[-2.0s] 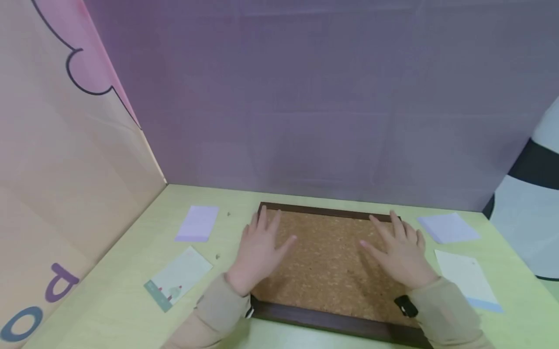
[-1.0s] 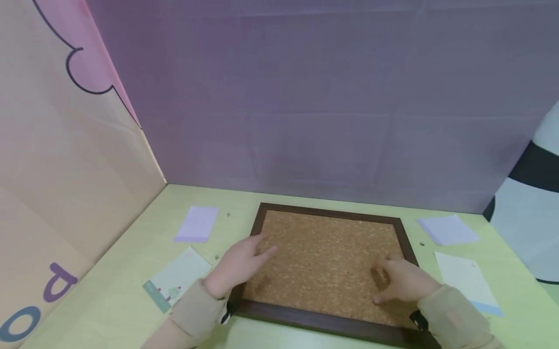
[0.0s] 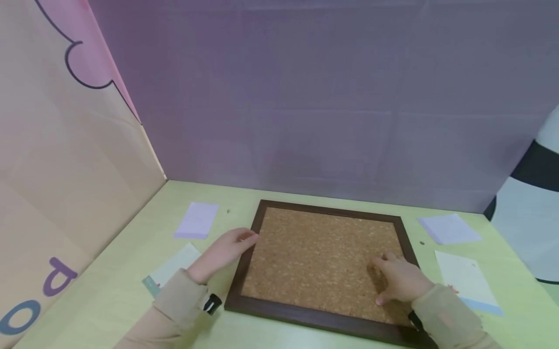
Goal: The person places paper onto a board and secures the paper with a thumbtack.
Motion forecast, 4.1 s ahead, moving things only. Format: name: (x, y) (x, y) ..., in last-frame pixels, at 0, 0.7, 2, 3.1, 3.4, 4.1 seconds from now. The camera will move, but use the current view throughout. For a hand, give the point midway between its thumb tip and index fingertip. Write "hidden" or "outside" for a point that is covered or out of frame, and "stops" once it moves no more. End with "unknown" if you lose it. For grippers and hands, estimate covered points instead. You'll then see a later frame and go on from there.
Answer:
left hand: (259, 235) (241, 222) (206, 209) (187, 216) (191, 222) (194, 222)

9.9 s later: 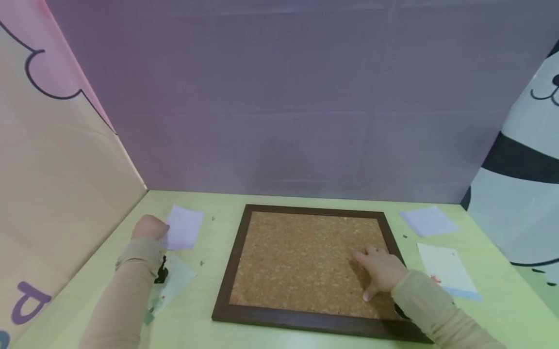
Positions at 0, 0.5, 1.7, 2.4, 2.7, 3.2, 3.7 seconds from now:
lavender note paper: (183, 228) (182, 223) (203, 212) (220, 210) (227, 211) (237, 214) (247, 221)
left hand: (166, 228) (167, 225) (192, 215) (208, 213) (216, 214) (225, 217) (235, 222)

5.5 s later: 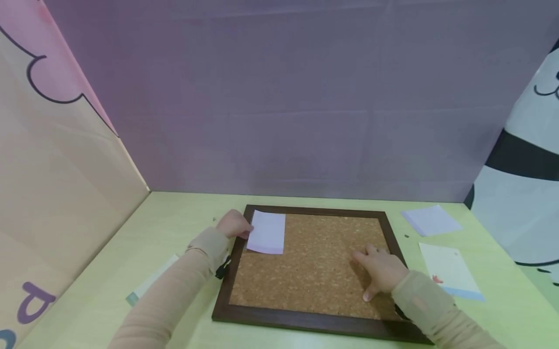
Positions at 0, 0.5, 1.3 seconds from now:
right hand: (359, 280) (360, 281) (321, 259)

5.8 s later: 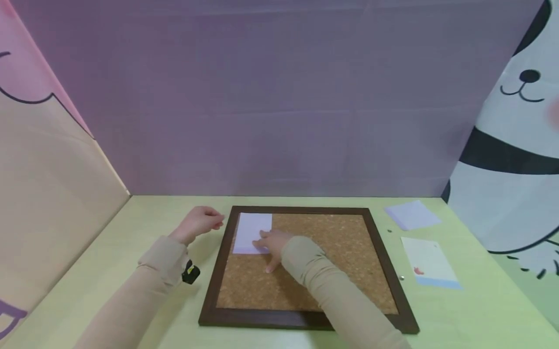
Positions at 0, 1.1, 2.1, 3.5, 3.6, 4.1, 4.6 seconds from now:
left hand: (225, 218) (198, 217) (204, 215) (205, 216) (204, 217) (205, 220) (201, 223)

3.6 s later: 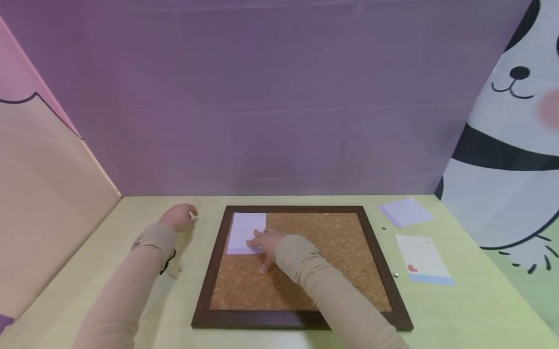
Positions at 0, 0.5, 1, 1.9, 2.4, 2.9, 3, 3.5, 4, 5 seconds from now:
left hand: (198, 218) (199, 221) (194, 224) (193, 225) (191, 226) (192, 228) (192, 229) (191, 228) (202, 225) (209, 226)

